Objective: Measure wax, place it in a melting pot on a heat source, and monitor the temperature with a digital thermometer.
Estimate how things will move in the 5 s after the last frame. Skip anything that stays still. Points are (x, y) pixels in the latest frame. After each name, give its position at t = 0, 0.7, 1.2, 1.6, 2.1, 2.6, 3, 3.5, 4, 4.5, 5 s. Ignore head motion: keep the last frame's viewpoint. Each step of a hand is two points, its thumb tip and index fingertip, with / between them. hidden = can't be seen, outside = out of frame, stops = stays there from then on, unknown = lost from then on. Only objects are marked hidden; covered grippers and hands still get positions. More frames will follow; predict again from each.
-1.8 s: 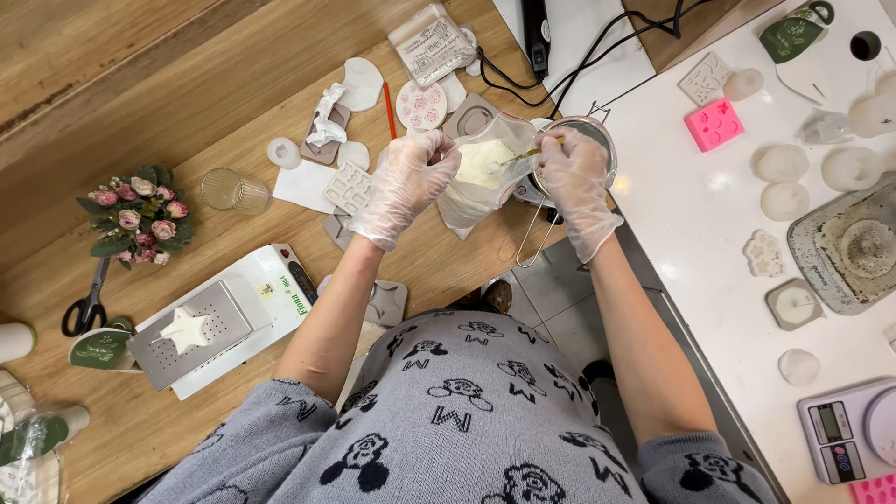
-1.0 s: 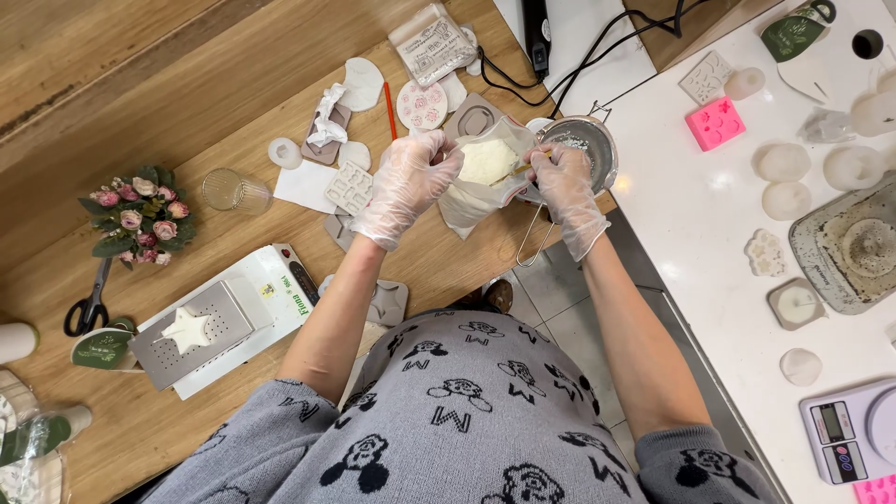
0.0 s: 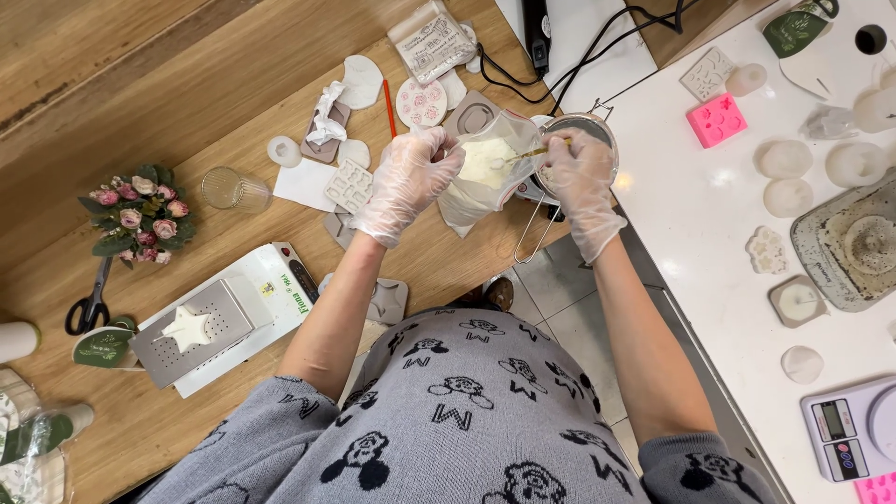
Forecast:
clear plastic bag of wax flakes: (484, 167) (484, 165) (483, 165) (482, 169) (476, 168) (462, 170) stops
small gold spoon: (526, 154) (517, 165) (518, 161) (556, 141) (599, 166) (591, 187) (594, 183) (590, 181) (579, 166) (588, 167) (604, 177)
left hand: (464, 157)/(455, 157) (465, 157)/(455, 154) (463, 157)/(454, 156) (464, 153)/(453, 155) (446, 147)/(442, 151) (417, 154)/(410, 162) (418, 157)/(412, 165) (421, 159)/(414, 167) (421, 163)/(414, 168) stops
right hand: (556, 141)/(542, 141) (537, 152)/(529, 153) (549, 150)/(541, 147) (614, 122)/(604, 120) (626, 176)/(618, 164) (603, 196)/(593, 191) (605, 194)/(596, 187) (597, 193)/(591, 186) (582, 185)/(573, 177) (584, 178)/(571, 174) (595, 190)/(589, 184)

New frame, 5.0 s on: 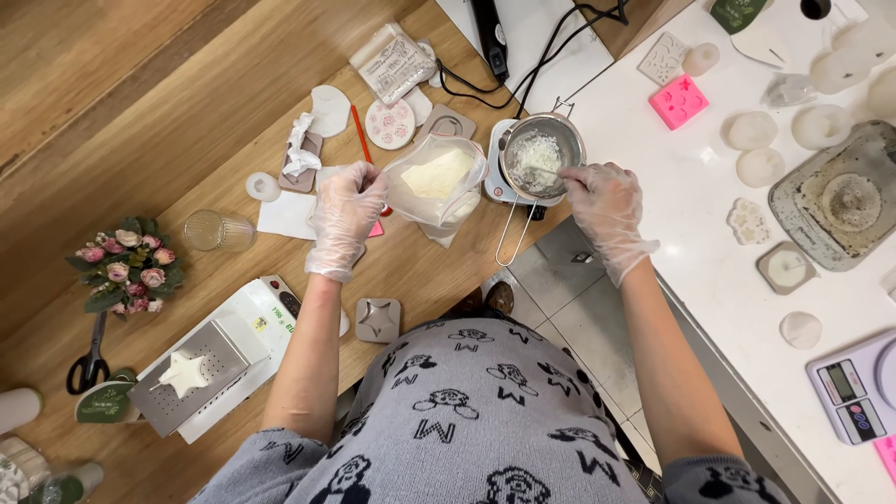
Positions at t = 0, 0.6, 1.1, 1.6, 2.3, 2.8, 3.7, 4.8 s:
clear plastic bag of wax flakes: (435, 181) (435, 180) (436, 180) (437, 180) (438, 178) (435, 178) (587, 91) outside
small gold spoon: (547, 171) (554, 171) (557, 175) (567, 156) (562, 172) (615, 145) stops
left hand: (386, 181)/(384, 186) (386, 179)/(383, 187) (388, 180)/(384, 185) (389, 180)/(387, 185) (394, 178)/(388, 186) (391, 169)/(391, 183) (562, 9)/(551, 45) outside
right hand: (565, 181)/(558, 177) (579, 179)/(574, 172) (573, 178)/(567, 178) (588, 165)/(583, 161) (583, 173)/(579, 172) (570, 153)/(586, 142) (639, 118)/(626, 129) outside

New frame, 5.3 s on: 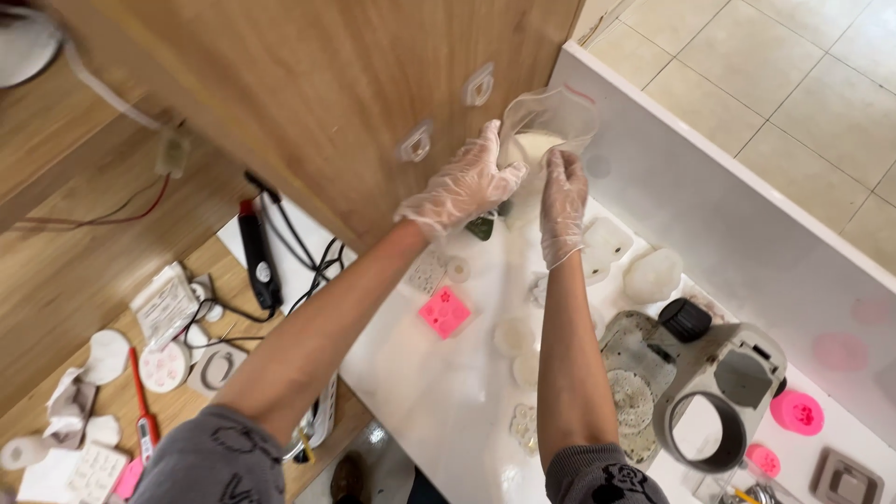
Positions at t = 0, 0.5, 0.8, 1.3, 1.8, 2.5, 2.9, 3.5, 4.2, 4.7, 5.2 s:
clear plastic bag of wax flakes: (539, 147) (557, 104) (557, 104) (537, 163) (528, 132) (534, 165) stops
small gold spoon: (304, 445) (304, 445) (304, 445) (304, 445) (304, 445) (304, 445) (304, 445) (254, 392) (252, 408) (244, 404) (213, 402)
steel melting pot with wire handle: (291, 437) (291, 437) (291, 437) (291, 437) (291, 437) (291, 437) (291, 437) (260, 386) (228, 402) (226, 405) (221, 402)
left hand: (519, 168)/(490, 124) (288, 303)/(312, 250) (203, 354)/(228, 317) (215, 414)/(235, 382) (239, 375)/(252, 354) (161, 413)/(178, 391) (200, 443)/(203, 426) (246, 429)/(264, 446) (203, 434)/(210, 444) (198, 430)/(206, 442) (201, 440)/(204, 427)
right hand: (556, 149)/(555, 149) (534, 188)/(539, 182) (519, 214)/(553, 206) (546, 163)/(536, 176) (517, 137)/(524, 127) (503, 200)/(547, 179) (398, 342)/(403, 312) (279, 379)/(279, 368) (282, 405)/(278, 393) (279, 405)/(273, 394) (256, 400)/(245, 391)

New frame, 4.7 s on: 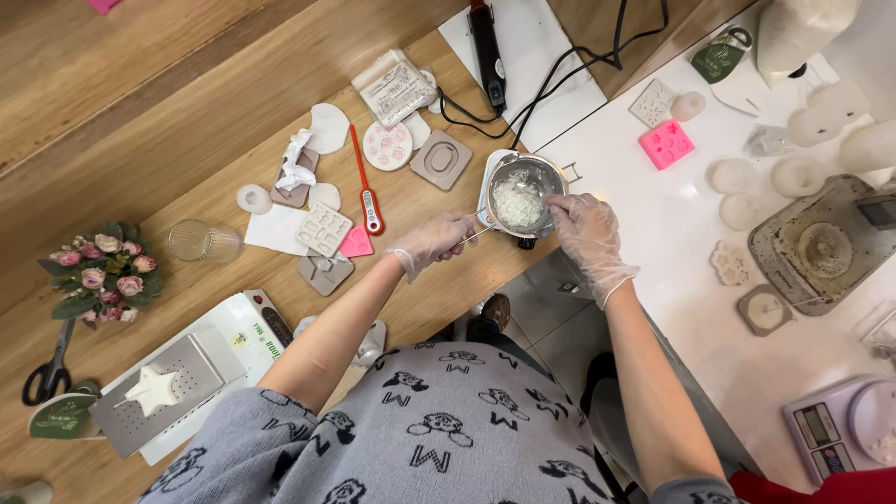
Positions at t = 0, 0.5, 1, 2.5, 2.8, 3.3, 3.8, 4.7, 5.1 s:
small gold spoon: (539, 199) (522, 187) (521, 194) (533, 220) (539, 220) (553, 199) (541, 204) (556, 209) (550, 209)
left hand: (472, 222)/(472, 237) (483, 228)/(468, 225) (480, 226)/(465, 222) (483, 220)/(465, 216) (482, 220)/(462, 217) (479, 220)/(461, 217) (477, 217)/(470, 196) (524, 248)/(520, 255) (505, 251)/(530, 256)
right hand: (554, 212)/(547, 203) (542, 200)/(528, 192) (540, 208)/(529, 203) (549, 221)/(540, 216) (551, 224)/(545, 218) (560, 201)/(554, 191) (554, 205)/(549, 194) (575, 207)/(570, 201) (570, 203)/(566, 197)

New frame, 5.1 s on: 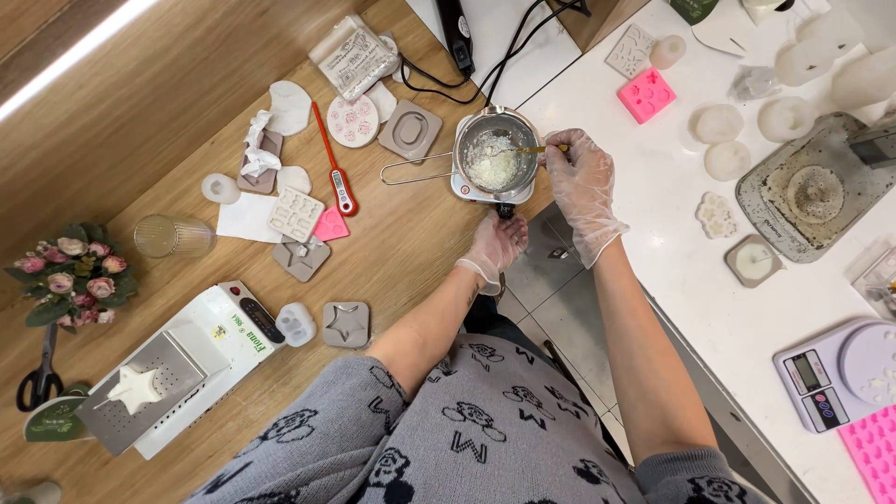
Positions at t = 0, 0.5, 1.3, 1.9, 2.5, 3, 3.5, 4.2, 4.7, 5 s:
small gold spoon: (529, 150) (531, 149) (525, 155) (500, 156) (512, 162) (531, 177) (506, 183) (518, 171) (531, 172) (538, 152)
left hand: (492, 212)/(518, 215) (495, 207)/(512, 214) (421, 190)/(414, 152) (431, 183)/(438, 157) (424, 186)/(436, 154) stops
right hand: (553, 150)/(548, 144) (556, 150)/(551, 144) (543, 164)/(533, 159) (529, 162)/(512, 164) (534, 182)/(518, 176) (556, 187)/(538, 183) (528, 194)/(511, 188) (528, 184)/(516, 173) (549, 183)/(534, 173) (556, 156)/(549, 162)

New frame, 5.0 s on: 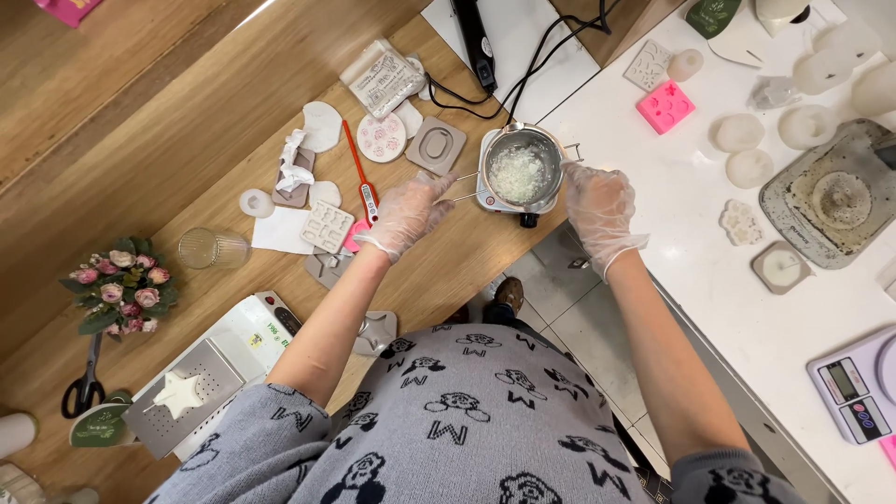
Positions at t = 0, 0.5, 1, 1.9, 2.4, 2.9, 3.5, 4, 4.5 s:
small gold spoon: (557, 167) (558, 175) (535, 191) (550, 163) (538, 152) (531, 156) (516, 171) (519, 174) (523, 180)
right hand: (575, 170)/(569, 176) (567, 194)/(581, 199) (560, 204)/(547, 195) (571, 170)/(557, 162) (559, 162)/(547, 151) (557, 165)/(544, 159) (550, 168)/(532, 166) (557, 166)/(536, 166) (563, 169)/(541, 171)

